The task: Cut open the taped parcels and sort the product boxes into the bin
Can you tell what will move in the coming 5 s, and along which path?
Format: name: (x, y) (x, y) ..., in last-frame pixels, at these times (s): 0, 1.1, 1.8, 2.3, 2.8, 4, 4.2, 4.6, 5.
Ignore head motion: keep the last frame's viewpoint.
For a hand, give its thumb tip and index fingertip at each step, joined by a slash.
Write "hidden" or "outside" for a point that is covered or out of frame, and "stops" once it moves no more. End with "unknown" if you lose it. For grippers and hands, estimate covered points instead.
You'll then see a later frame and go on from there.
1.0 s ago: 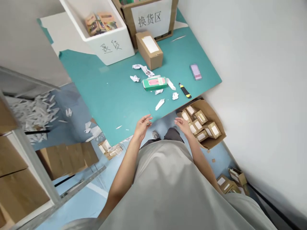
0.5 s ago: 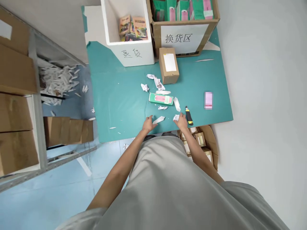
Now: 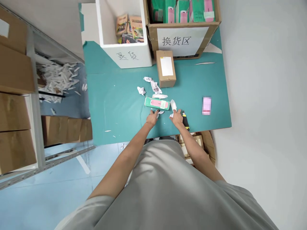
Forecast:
green and pink product box: (157, 103) (157, 103) (157, 103) (157, 104) (156, 111) (153, 114) stops
white paper scraps: (159, 114) (112, 133) (68, 135) hidden hidden hidden hidden hidden hidden
white crumpled paper strip: (173, 107) (140, 126) (78, 132) hidden hidden hidden hidden hidden hidden
bunch of crumpled printed paper: (153, 87) (153, 87) (153, 87) (153, 87) (153, 87) (151, 88) (149, 91) (131, 102) (79, 124)
left hand: (156, 119)/(158, 110) (115, 134)/(115, 132) (69, 138)/(66, 139) (136, 112)/(136, 108) (147, 117)/(146, 112) (145, 94)/(149, 84) (145, 98)/(148, 92) (135, 111)/(136, 104) (94, 131)/(88, 125)
right hand: (170, 116)/(174, 110) (138, 126)/(142, 121) (80, 131)/(88, 128) (164, 107)/(169, 104) unknown

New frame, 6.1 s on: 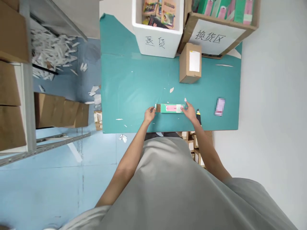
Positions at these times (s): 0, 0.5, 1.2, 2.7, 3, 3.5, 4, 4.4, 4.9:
green and pink product box: (171, 109) (172, 108) (172, 108) outside (225, 27) (262, 33) (242, 52) (261, 62) (288, 43)
left hand: (156, 109)/(156, 107) (161, 107)/(160, 106) (162, 108)/(160, 106) (189, 74)/(144, 34) (183, 91)/(157, 60) (205, 106)/(162, 70) (196, 105)/(169, 82) (197, 110)/(173, 86) (208, 115)/(161, 80)
right hand: (182, 108)/(186, 102) (178, 111)/(179, 102) (178, 113)/(178, 102) (182, 54)/outside (221, 63)/(224, 17) (208, 86)/(247, 31) (215, 93)/(248, 31) (242, 93)/(265, 22) (218, 89)/(258, 43)

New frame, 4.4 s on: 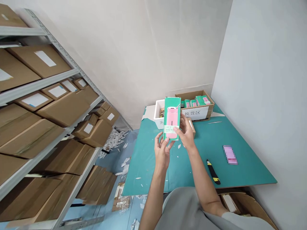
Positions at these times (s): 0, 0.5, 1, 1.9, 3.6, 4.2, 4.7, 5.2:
green and pink product box: (172, 119) (168, 117) (170, 117) (169, 118) (172, 150) (174, 152) (179, 159) (184, 149)
left hand: (168, 137)/(163, 133) (171, 137)/(156, 130) (171, 135)/(164, 131) (175, 135)/(164, 130) unknown
right hand: (173, 126)/(179, 110) (168, 127)/(176, 115) (176, 124)/(179, 115) (173, 124)/(180, 113) (172, 159)/(174, 156) (180, 151)/(181, 160) (183, 154)/(180, 160) (185, 136)/(179, 138)

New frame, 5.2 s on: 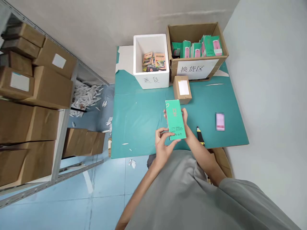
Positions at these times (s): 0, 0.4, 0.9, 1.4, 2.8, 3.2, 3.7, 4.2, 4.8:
green and pink product box: (175, 119) (176, 119) (182, 75) (198, 44) (198, 44) hidden hidden hidden hidden
left hand: (177, 138)/(172, 134) (175, 128)/(169, 126) (182, 80)/(178, 80) (190, 85)/(189, 83) (171, 150)/(168, 154) (180, 181)/(177, 177) (197, 194)/(194, 187) (211, 205)/(212, 203) (207, 183)/(205, 181)
right hand: (179, 107)/(170, 109) (183, 105)/(182, 102) (185, 82)/(185, 76) (197, 68)/(198, 67) (190, 162)/(195, 157) (189, 205)/(192, 200) (201, 212)/(204, 208) (220, 199)/(225, 195) (213, 175)/(225, 176)

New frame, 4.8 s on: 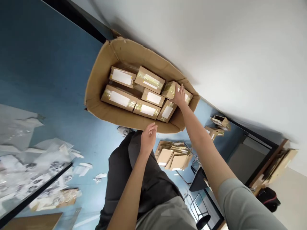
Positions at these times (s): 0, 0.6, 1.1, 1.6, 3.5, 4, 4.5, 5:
taped cardboard parcel with wide label: (177, 93) (173, 95) outside hidden hidden hidden hidden hidden
taped cardboard parcel with long label: (119, 98) (119, 98) (119, 98) (119, 98) (121, 100) (123, 143) hidden hidden
left hand: (156, 127)/(155, 124) (147, 140)/(145, 134) outside unknown
right hand: (165, 98)/(176, 83) (170, 105)/(174, 92) unknown

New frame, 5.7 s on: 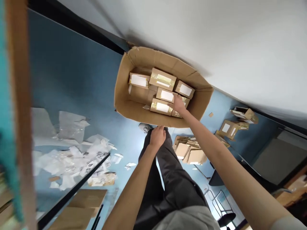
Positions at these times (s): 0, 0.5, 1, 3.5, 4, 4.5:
taped cardboard parcel with narrow label: (163, 79) (161, 78) (170, 95) outside hidden hidden
left hand: (163, 131)/(165, 126) (157, 85)/(153, 76) unknown

